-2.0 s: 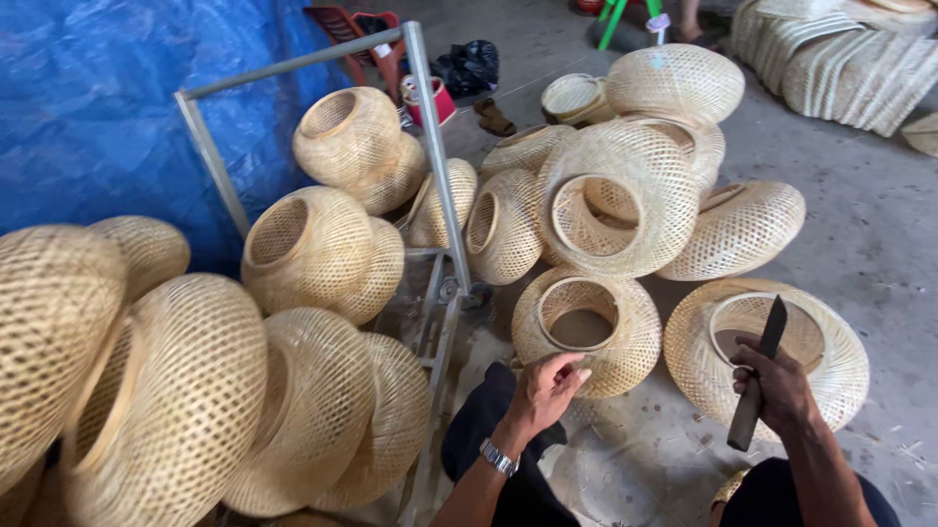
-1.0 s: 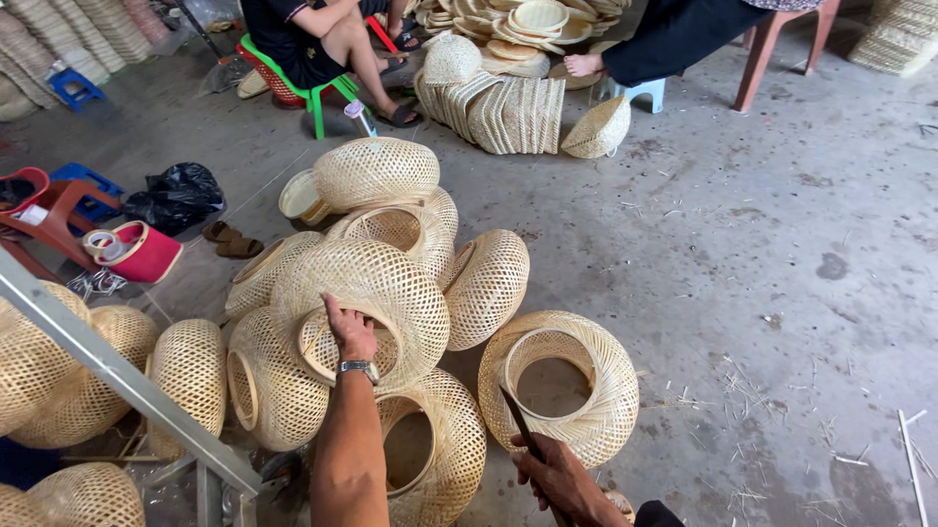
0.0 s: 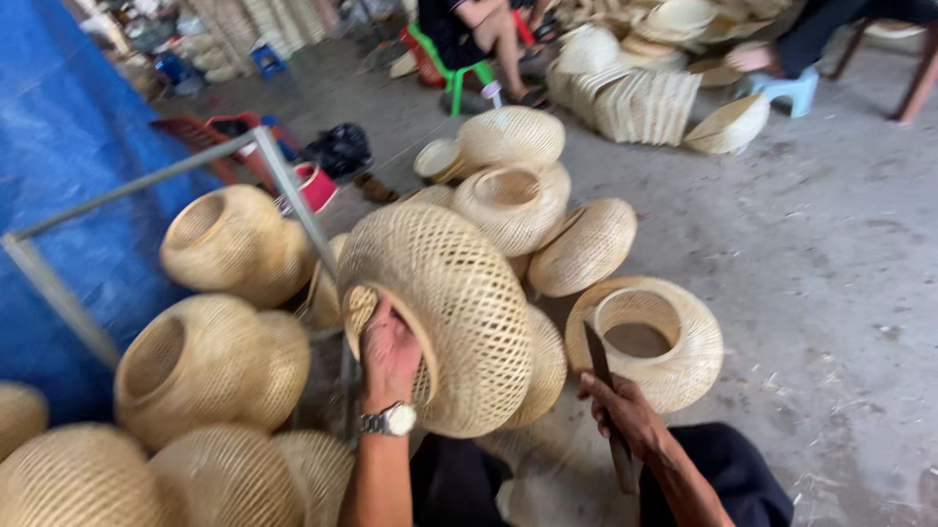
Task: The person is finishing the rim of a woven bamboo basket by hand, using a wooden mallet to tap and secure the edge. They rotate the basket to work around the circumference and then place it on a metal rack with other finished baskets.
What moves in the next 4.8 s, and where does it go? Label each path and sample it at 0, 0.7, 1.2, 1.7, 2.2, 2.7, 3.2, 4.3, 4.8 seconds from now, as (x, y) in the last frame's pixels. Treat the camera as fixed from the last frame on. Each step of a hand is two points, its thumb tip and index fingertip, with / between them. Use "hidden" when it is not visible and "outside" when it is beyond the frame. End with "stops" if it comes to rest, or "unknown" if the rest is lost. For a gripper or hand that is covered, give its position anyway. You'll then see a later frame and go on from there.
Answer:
round woven bamboo basket: (434, 318) (434, 375) (362, 485) (385, 496) (394, 489) outside (424, 498) (418, 487) (423, 499)
wooden-handled knife: (610, 405) (591, 451) (597, 469) (577, 508) (574, 498) (626, 499) (629, 523) (603, 526) outside
left hand: (385, 296)/(400, 285) (404, 348)/(416, 331) (334, 440)/(347, 419) (373, 443)/(385, 429) (387, 436)/(399, 420) (403, 466)/(379, 413) (442, 451)/(417, 422) (492, 452)/(453, 430) (481, 451)/(443, 426)
right hand: (587, 379)/(578, 384) (569, 433)/(566, 425) (558, 467)/(551, 450) (520, 511)/(522, 467) (522, 497)/(530, 462) (611, 474)/(592, 437) (607, 523)/(618, 452) (570, 507)/(561, 444) outside/(570, 464)

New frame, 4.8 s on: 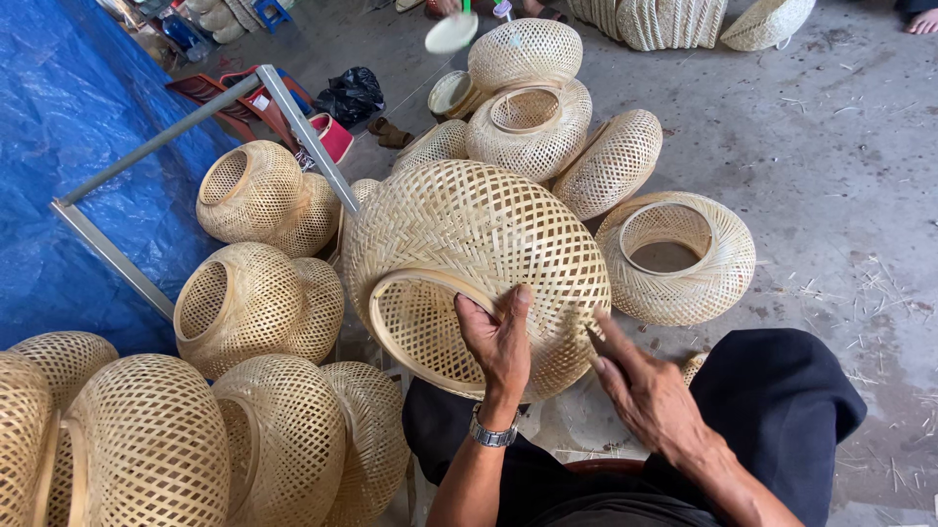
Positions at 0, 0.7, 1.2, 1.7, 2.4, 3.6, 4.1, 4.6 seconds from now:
round woven bamboo basket: (476, 280) (482, 284) (470, 269) (420, 279) (461, 320) (458, 320) (425, 302) (422, 308)
wooden-handled knife: (623, 369) (618, 355) (618, 394) (661, 327) (605, 321) (620, 317) (634, 376) (578, 324)
left hand: (524, 292)/(492, 278) (530, 296)/(500, 283) (517, 291)/(490, 275) (468, 308)/(450, 284) (502, 344)/(479, 333) (497, 354)/(481, 321) (482, 339)/(464, 315) (487, 350)/(466, 321)
right hand: (597, 364)/(603, 306) (589, 346)/(589, 289) (591, 386)/(579, 340) (623, 317)/(610, 294) (555, 347)/(533, 317) (579, 330)/(571, 300) (603, 328)/(592, 299) (536, 328)/(537, 303)

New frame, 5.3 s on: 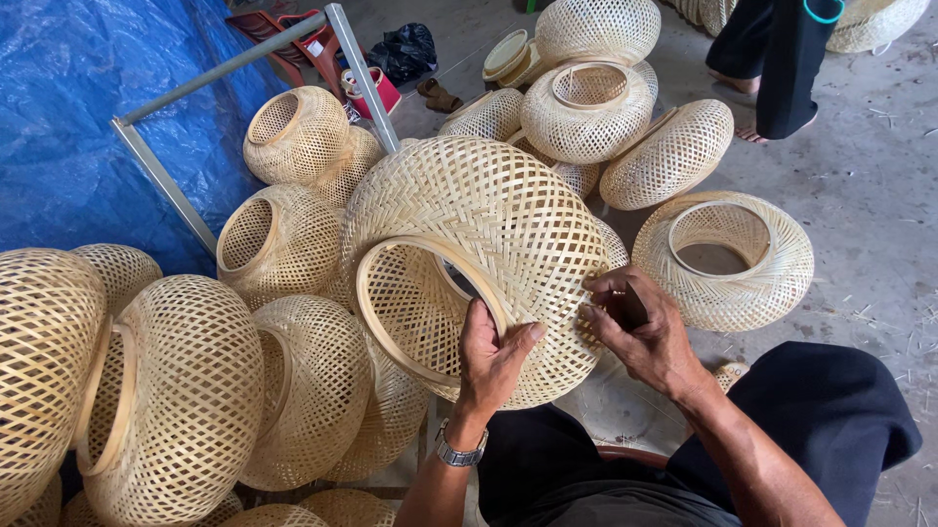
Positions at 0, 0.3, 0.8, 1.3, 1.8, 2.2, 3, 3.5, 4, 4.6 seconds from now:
round woven bamboo basket: (476, 271) (481, 267) (464, 267) (452, 278) (446, 294) (442, 290) (449, 290) (447, 289) (441, 285) (464, 274)
wooden-handled knife: (629, 310) (634, 319) (668, 373) (610, 394) (610, 392) (659, 378) (614, 386) (603, 346) (657, 367) (661, 348)
left hand: (539, 327)/(518, 293) (538, 316)/(525, 295) (542, 301)/(520, 267) (553, 302)/(521, 267) (569, 307)/(535, 273) (551, 302)/(508, 267) (562, 307)/(530, 274) (561, 304)/(525, 268) (533, 296)/(506, 267) (533, 295)/(517, 268)
right hand: (588, 314)/(594, 291) (596, 309)/(595, 287) (633, 323)/(625, 294) (580, 331)/(592, 275) (582, 321)/(594, 278) (640, 302)/(647, 266) (576, 324)/(589, 271) (575, 322)/(582, 274) (615, 305)/(622, 262) (587, 336)/(575, 275)

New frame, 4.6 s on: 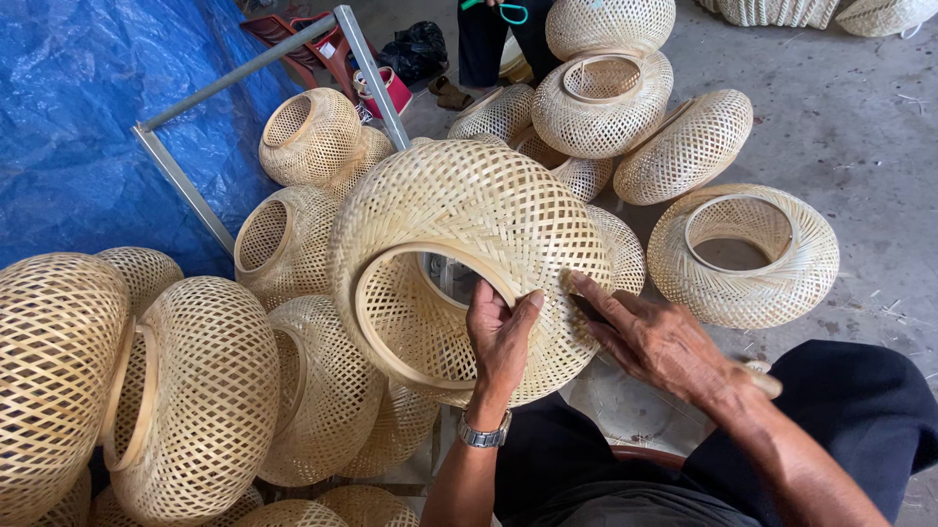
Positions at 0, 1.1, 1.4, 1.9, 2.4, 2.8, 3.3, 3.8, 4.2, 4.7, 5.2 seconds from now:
round woven bamboo basket: (469, 274) (482, 277) (489, 282) (504, 266) (500, 268) (496, 267) (497, 271) (474, 270) (465, 276) (459, 281) (467, 278)
wooden-handled knife: (667, 347) (677, 356) (663, 392) (648, 343) (636, 337) (630, 333) (636, 333) (668, 410) (640, 358) (625, 346) (674, 361)
left hand: (537, 295)/(522, 267) (546, 308)/(531, 274) (544, 301)/(526, 286) (548, 316)/(531, 290) (557, 320)/(540, 297) (562, 320)/(543, 296) (568, 321)/(544, 289) (532, 306)/(510, 282) (545, 305)/(514, 274) (553, 306)/(524, 280) (558, 303)/(525, 273)
right hand: (592, 335)/(579, 274) (647, 276)/(650, 247) (610, 330)/(626, 279) (612, 339)/(616, 306) (602, 331)/(611, 307) (604, 328)/(614, 305) (605, 329)/(611, 305) (651, 345)/(628, 342) (613, 332)/(616, 284) (583, 332)/(597, 267) (599, 329)/(590, 280)

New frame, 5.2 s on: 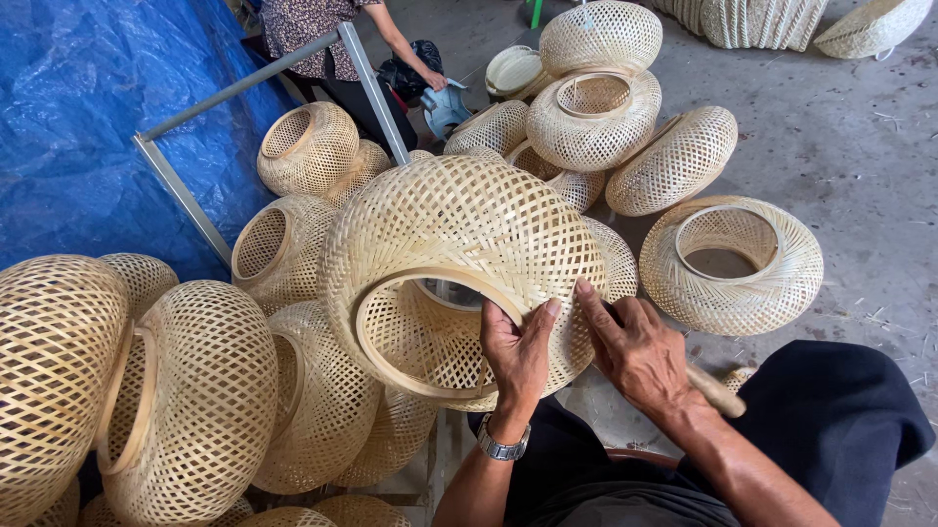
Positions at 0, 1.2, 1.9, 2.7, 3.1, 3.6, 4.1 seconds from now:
round woven bamboo basket: (465, 281) (561, 255) (535, 250) (534, 261) (540, 257) (551, 248) (514, 244)
wooden-handled knife: (667, 360) (702, 355) (674, 330) (677, 361) (684, 338) (724, 362) (717, 331)
left hand: (553, 305)/(521, 276) (619, 282)/(596, 260) (633, 292)/(607, 264) (636, 299)/(612, 276) (632, 298)/(607, 268) (586, 298)/(570, 262) (539, 304)/(523, 262)
right hand: (594, 331)/(584, 282) (678, 340)/(699, 293) (649, 325)/(684, 263) (651, 336)/(655, 290) (663, 336)/(697, 274) (673, 315)/(712, 268) (670, 318)/(665, 281)

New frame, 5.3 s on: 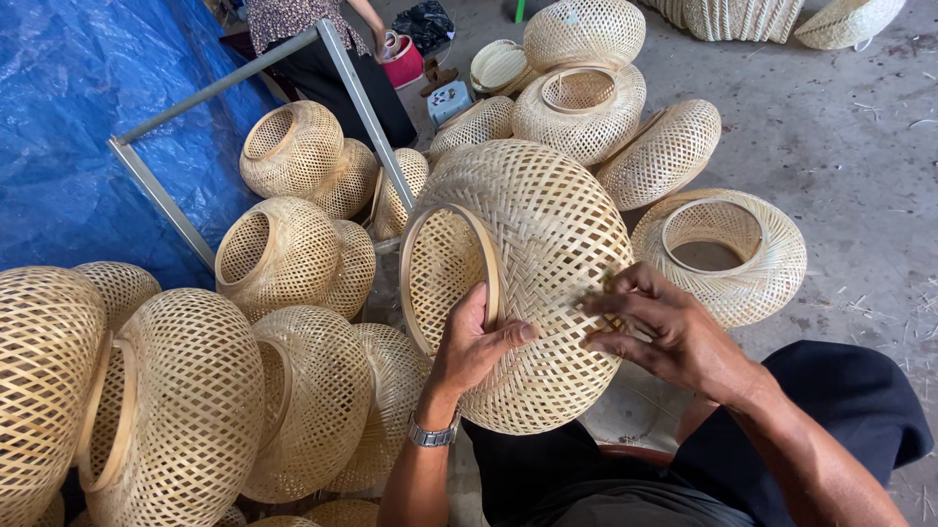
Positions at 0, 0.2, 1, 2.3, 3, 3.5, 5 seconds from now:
round woven bamboo basket: (517, 284) (515, 287) (527, 292) (528, 284) (569, 269) (567, 271) (486, 247)
wooden-handled knife: (667, 329) (689, 357) (695, 335) (702, 333) (704, 415) (717, 385) (670, 344)
left hand: (532, 330)/(522, 297) (526, 338)/(517, 307) (539, 289)/(528, 231) (555, 291)/(549, 223) (545, 284)/(528, 230) (548, 295)/(528, 243) (538, 315)/(504, 258)
right hand: (599, 358)/(586, 314) (629, 330)/(648, 248) (643, 337)/(630, 306) (639, 371)/(609, 312) (688, 344)/(675, 346) (682, 345)/(680, 322) (622, 312)/(631, 286)

